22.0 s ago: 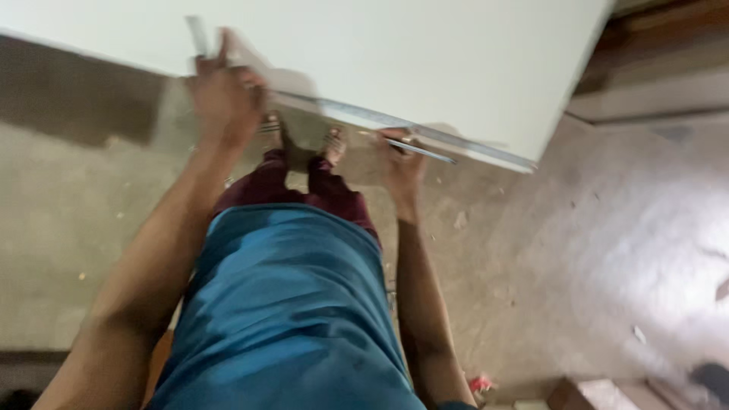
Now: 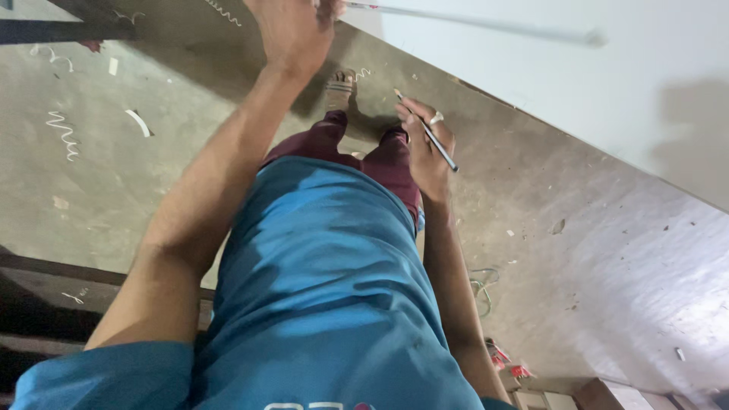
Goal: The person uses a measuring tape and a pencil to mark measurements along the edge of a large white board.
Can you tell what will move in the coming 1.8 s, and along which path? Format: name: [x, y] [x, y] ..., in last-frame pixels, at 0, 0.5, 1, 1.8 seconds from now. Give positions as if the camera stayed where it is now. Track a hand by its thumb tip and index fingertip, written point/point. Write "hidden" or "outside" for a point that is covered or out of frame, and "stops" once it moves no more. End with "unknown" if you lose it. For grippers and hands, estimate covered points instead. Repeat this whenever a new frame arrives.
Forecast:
blue measuring tape: [450, 19] [325, 12] [355, 27] [366, 33]
dark pencil: [427, 131] [460, 117] [482, 112] [476, 130]
left hand: [338, 3]/[332, 4] [404, 49]/[411, 63] [380, 32]/[391, 59] [385, 56]/[398, 58]
right hand: [414, 113]/[409, 97] [444, 89]/[460, 79] [457, 89]/[476, 91] [455, 105]/[463, 108]

